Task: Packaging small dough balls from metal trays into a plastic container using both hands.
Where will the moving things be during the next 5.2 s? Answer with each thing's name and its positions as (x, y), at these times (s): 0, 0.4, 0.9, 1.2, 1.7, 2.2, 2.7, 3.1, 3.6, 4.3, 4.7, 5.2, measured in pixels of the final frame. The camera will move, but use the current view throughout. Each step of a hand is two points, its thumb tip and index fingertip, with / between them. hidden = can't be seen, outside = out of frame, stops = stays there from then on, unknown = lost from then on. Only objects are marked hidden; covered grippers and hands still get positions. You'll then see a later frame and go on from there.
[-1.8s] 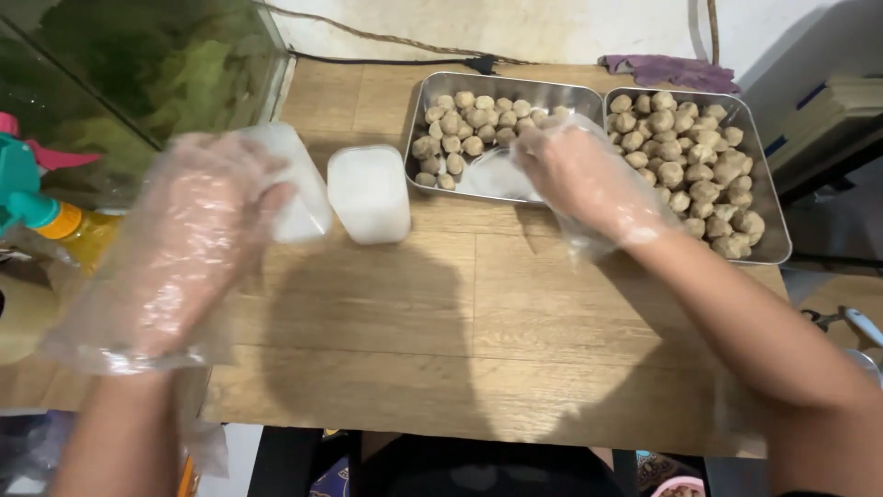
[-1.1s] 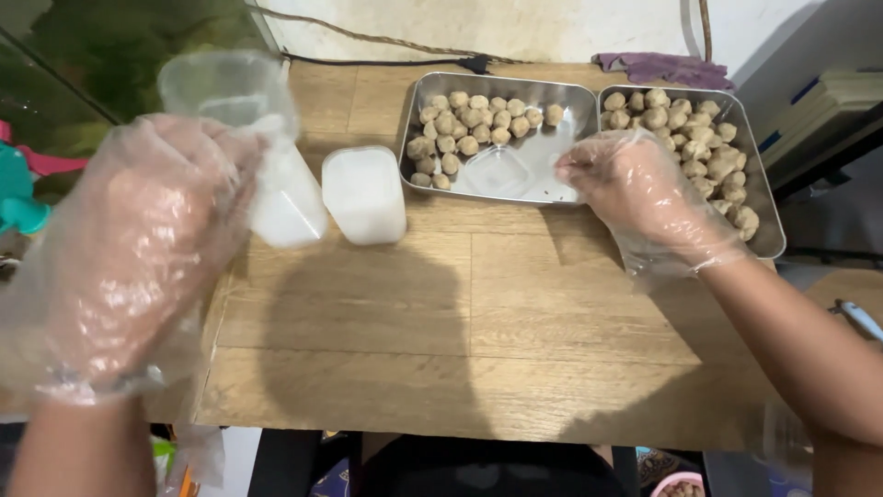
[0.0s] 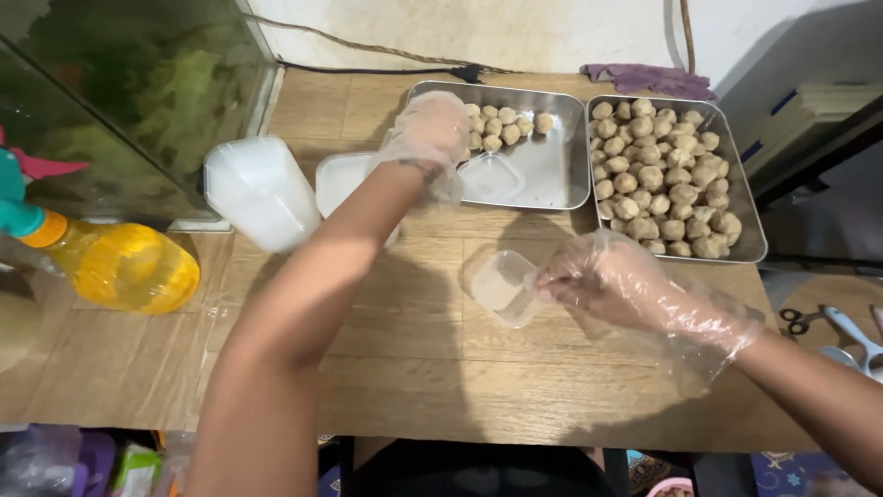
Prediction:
clear plastic lid: (490, 178) (490, 178) (490, 178) (490, 178) (490, 178) (490, 178) (490, 178) (490, 178) (490, 178) (510, 188) (530, 163) (504, 269)
small dough ball: hidden hidden hidden (518, 265) (517, 304) (517, 304) (517, 304) (517, 304) (517, 304) (522, 312) (523, 296) hidden
small dough ball: hidden hidden hidden hidden hidden hidden (502, 293) (499, 311) (499, 308) (499, 305) (501, 296) hidden
left hand: (440, 129)/(450, 140) (448, 127)/(463, 136) (461, 150)/(459, 151) (466, 161)/(467, 167) (483, 221)/(480, 219) (452, 205)/(458, 210) (473, 138)/(475, 137) (474, 150)/(470, 149) (535, 286)/(540, 276) (501, 366)/(529, 241) (508, 310)/(511, 229) (525, 320)/(501, 212)
right hand: (545, 287)/(538, 283) (524, 136)/(522, 149) (515, 151)/(517, 145) (522, 282)/(510, 276) (519, 178)/(520, 176) (500, 173)/(498, 159) (613, 229)/(556, 237) (519, 153)/(522, 160) (497, 129)/(489, 135) (522, 214)/(521, 175) (547, 179)/(540, 171) (589, 288)/(519, 291)

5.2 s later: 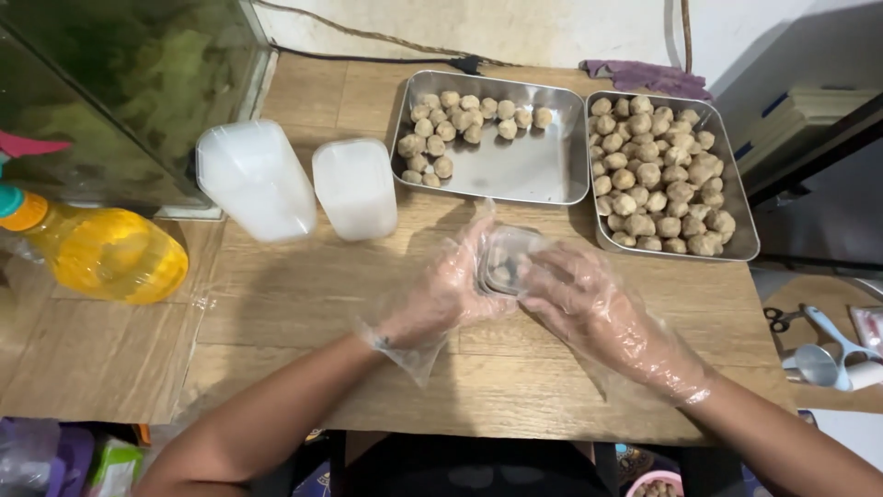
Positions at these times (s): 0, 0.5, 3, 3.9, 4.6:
clear plastic container: hidden hidden (337, 143) (511, 285) (511, 285)
left hand: (524, 314)/(501, 205) (526, 326)/(513, 217) (347, 231)/(372, 165) (447, 150)/(450, 164) (473, 230)/(477, 245)
right hand: (587, 283)/(517, 285) (531, 302)/(517, 261) (539, 238)/(524, 226) (552, 299)/(542, 291) (501, 137)/(498, 128)

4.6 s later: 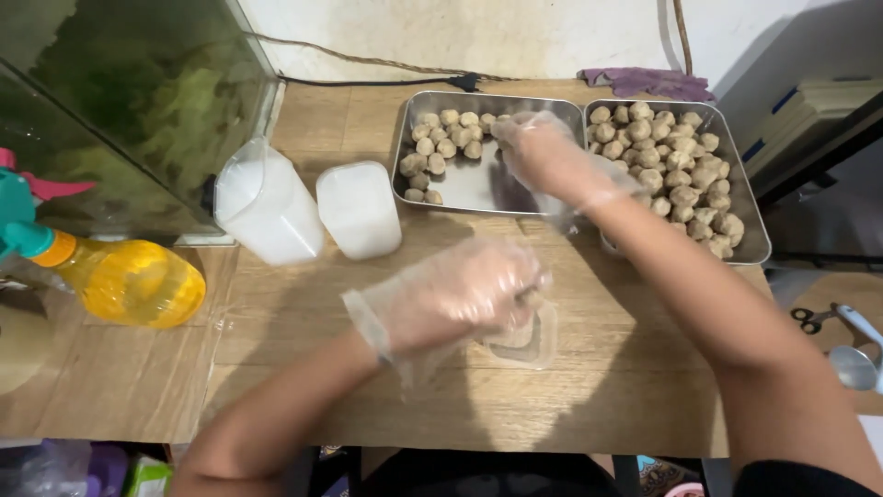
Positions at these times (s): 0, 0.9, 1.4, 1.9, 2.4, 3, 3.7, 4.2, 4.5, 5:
clear plastic container: (523, 333) (523, 333) (523, 333) (523, 333) (523, 333) (523, 333) (523, 333) (523, 333) (503, 299) hidden
clear plastic lid: hidden hidden hidden hidden (350, 200) (362, 183) (508, 237) (515, 292) (509, 291) hidden
small dough ball: (530, 297) (512, 290) (503, 287) (503, 287) (503, 287) (503, 287) hidden hidden hidden hidden
small dough ball: hidden hidden hidden (539, 205) (534, 252) (528, 312) (528, 312) hidden hidden hidden
left hand: (476, 245)/(481, 258) (518, 300)/(510, 279) (491, 143)/(482, 146) (483, 175)/(485, 172) (457, 388)/(529, 274) (375, 257)/(372, 193) (528, 275)/(518, 183) (482, 283)/(482, 250) (504, 303)/(498, 273) (636, 358)/(618, 317)
right hand: (504, 151)/(501, 142) (515, 299)/(520, 287) (483, 154)/(495, 149) (530, 223)/(526, 209) (562, 293)/(511, 297) (549, 300)/(566, 298) (541, 323)/(537, 208) (528, 297)/(517, 260) (512, 328)/(498, 253) (431, 72)/(435, 53)

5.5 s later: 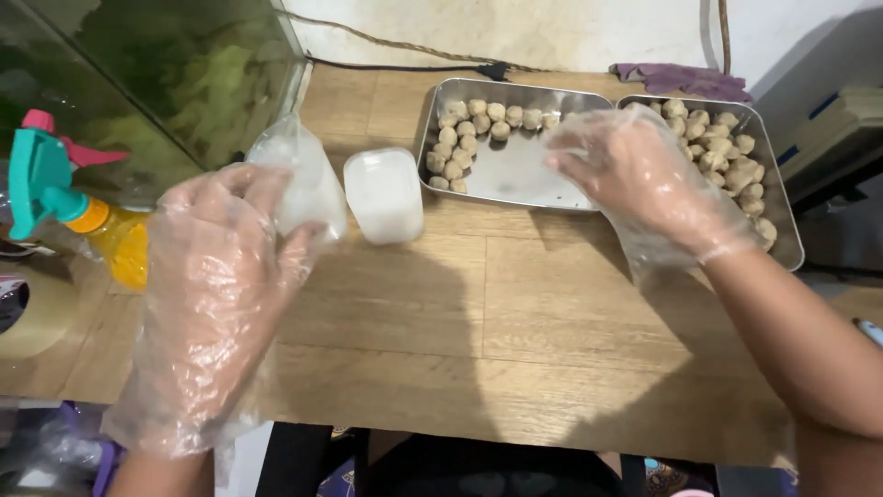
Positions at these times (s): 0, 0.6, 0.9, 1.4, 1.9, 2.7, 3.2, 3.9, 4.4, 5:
clear plastic container: (286, 168) (506, 261) (544, 301) (550, 293) stops
small dough ball: hidden hidden hidden hidden hidden hidden hidden (568, 189) (564, 240) (559, 307)
left hand: (324, 222)/(294, 168) (458, 297)/(481, 309) (541, 296)/(565, 303) (468, 140)/(472, 147) (521, 248)/(509, 252) (539, 287)/(540, 290) (545, 179)/(549, 193) (545, 177)/(540, 186) (526, 307)/(513, 312) (373, 216)/(387, 194)
right hand: (547, 154)/(546, 144) (560, 197)/(552, 179) (570, 221)/(559, 208) (582, 246)/(573, 235) (487, 151)/(486, 132) (572, 278)/(553, 250) (585, 139)/(560, 152) (568, 233)/(559, 209) (616, 307)/(581, 295) (568, 263)/(561, 255)

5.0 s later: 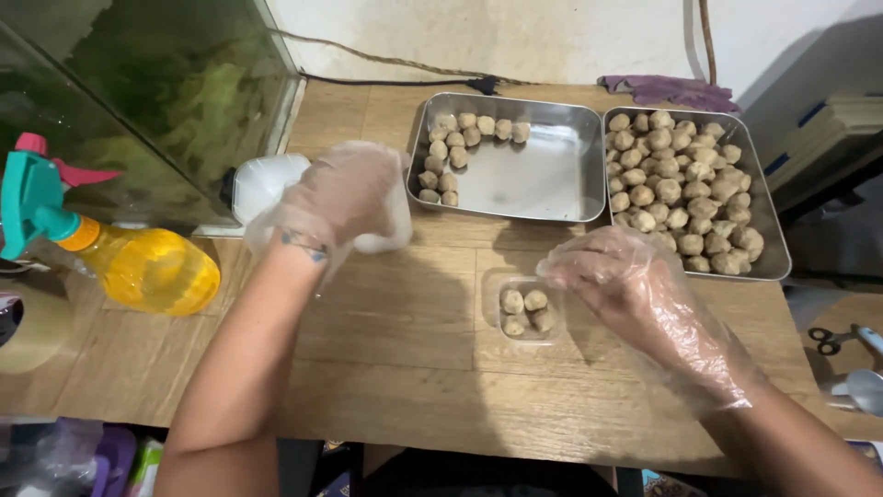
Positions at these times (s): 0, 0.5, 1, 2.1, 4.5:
clear plastic container: (530, 309) (530, 309) (530, 309) (547, 319) hidden
clear plastic lid: (375, 193) (365, 165) (448, 173) (549, 309) hidden
clear plastic container: hidden hidden hidden (278, 186) (508, 284)
left hand: (360, 231)/(375, 209) (385, 239)/(377, 172) (470, 228)/(483, 131) (539, 329)/(532, 278) (481, 329)/(484, 330)
right hand: (552, 276)/(546, 268) (551, 286)/(547, 264) (567, 288)/(550, 219) (530, 223)/(533, 208) (557, 215)/(547, 199)

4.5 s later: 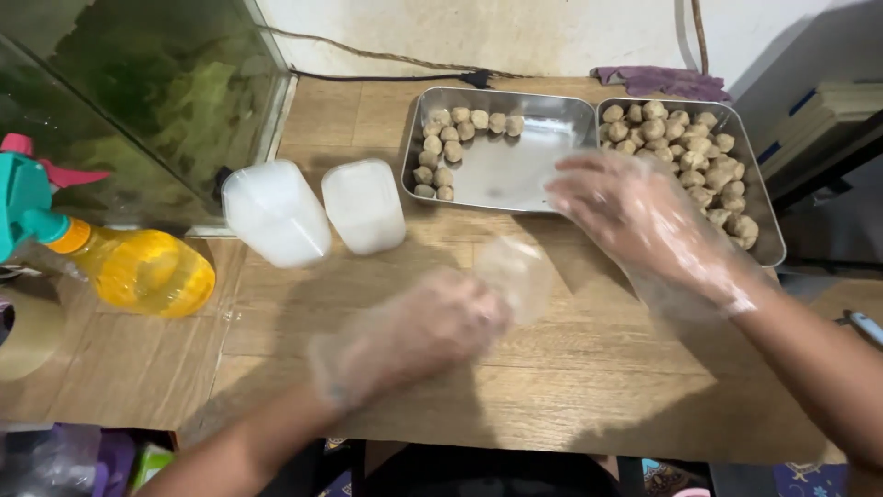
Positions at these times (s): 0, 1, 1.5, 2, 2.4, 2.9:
clear plastic container: (513, 277) (541, 306) stops
small dough ball: hidden (519, 185) (519, 246) (519, 314) stops
left hand: (487, 323)/(490, 324) (480, 261)/(479, 235) (439, 164)/(454, 160) (440, 159)/(444, 169) (454, 175)/(446, 182) (527, 254)/(539, 236)
right hand: (560, 208)/(550, 192) (514, 220)/(502, 191) (534, 289)/(524, 314) (570, 289)/(535, 287) (588, 257)/(532, 278) (554, 268)/(546, 260)

